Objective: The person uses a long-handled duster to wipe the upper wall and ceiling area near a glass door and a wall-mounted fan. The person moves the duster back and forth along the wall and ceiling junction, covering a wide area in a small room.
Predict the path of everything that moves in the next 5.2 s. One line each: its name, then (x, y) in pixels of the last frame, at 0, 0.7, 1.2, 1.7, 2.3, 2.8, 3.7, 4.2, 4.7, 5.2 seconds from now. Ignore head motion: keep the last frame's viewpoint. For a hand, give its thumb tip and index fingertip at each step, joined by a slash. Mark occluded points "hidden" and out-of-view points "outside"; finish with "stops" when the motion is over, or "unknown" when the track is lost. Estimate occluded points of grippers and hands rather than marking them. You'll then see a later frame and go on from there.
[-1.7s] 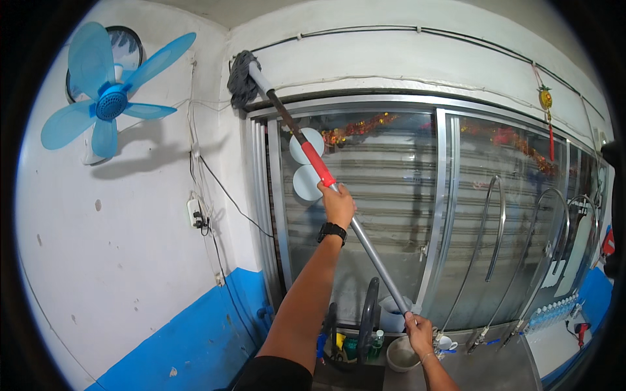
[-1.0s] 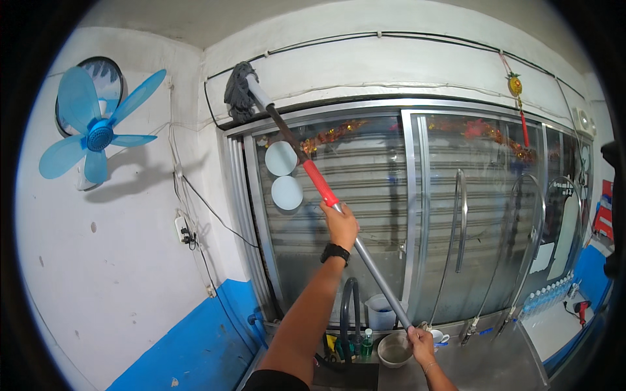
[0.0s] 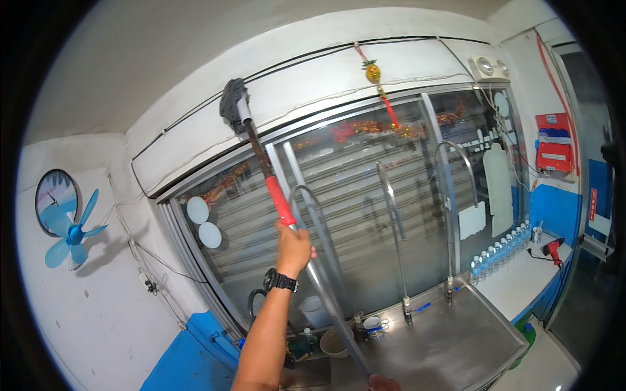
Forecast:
long-handled grey mop with red collar: (285, 211) (371, 205) (366, 195) (469, 160) (464, 160) (490, 150) (498, 146) (469, 141) (478, 152) (458, 150)
left hand: (302, 229)/(289, 223) (387, 228)/(369, 216) (384, 214)/(368, 203) (489, 182)/(468, 170) (480, 174)/(463, 167) (502, 164)/(490, 154) (512, 157)/(500, 151) (481, 153)/(468, 149) (496, 163)/(483, 157) (475, 159)/(462, 156)
right hand: (373, 379)/(367, 387) (418, 368)/(410, 380) (412, 357)/(404, 372) (501, 337)/(490, 355) (516, 290)/(512, 306) (524, 271)/(520, 286) (545, 250)/(545, 263) (530, 248)/(531, 260) (532, 258)/(531, 272) (522, 256)/(522, 267)

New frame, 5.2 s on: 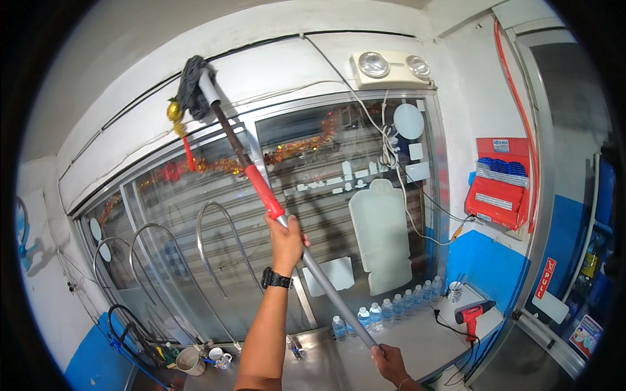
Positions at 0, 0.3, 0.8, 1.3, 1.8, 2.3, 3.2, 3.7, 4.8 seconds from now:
long-handled grey mop with red collar: (271, 201) (285, 195) (370, 207) (393, 209) (394, 162) (439, 153) (410, 148) (464, 147) (479, 161)
left hand: (294, 216)/(277, 209) (310, 207)/(288, 200) (397, 223)/(378, 216) (421, 226)/(400, 214) (408, 180)/(390, 169) (448, 172)/(434, 160) (420, 163)/(404, 156) (468, 161)/(456, 149) (486, 174)/(474, 163)
right hand: (372, 348)/(375, 359) (397, 332)/(402, 343) (442, 340)/(441, 352) (452, 346)/(450, 360) (439, 329)/(433, 343) (473, 321)/(469, 334) (469, 310)/(465, 325) (489, 305)/(481, 321) (502, 302)/(494, 317)

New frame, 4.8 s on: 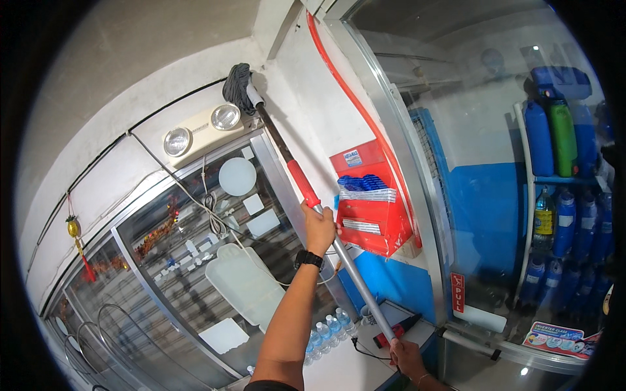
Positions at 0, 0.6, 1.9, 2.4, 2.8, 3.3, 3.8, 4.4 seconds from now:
long-handled grey mop with red collar: (310, 196) (304, 163) (347, 226) (370, 293) (355, 241) (350, 231) (351, 208) (361, 239)
left hand: (326, 208)/(310, 198) (319, 172)/(301, 163) (365, 240)/(349, 231) (389, 308)/(374, 301) (373, 259)/(359, 251) (367, 246)/(352, 237) (368, 223)/(357, 219) (377, 267)/(354, 256)
right hand: (393, 338)/(390, 354) (383, 323)/(380, 342) (412, 353)/(410, 365) outside (408, 373)/(408, 376) (401, 361)/(399, 371) (412, 350)/(410, 361) (416, 379)/(414, 386)

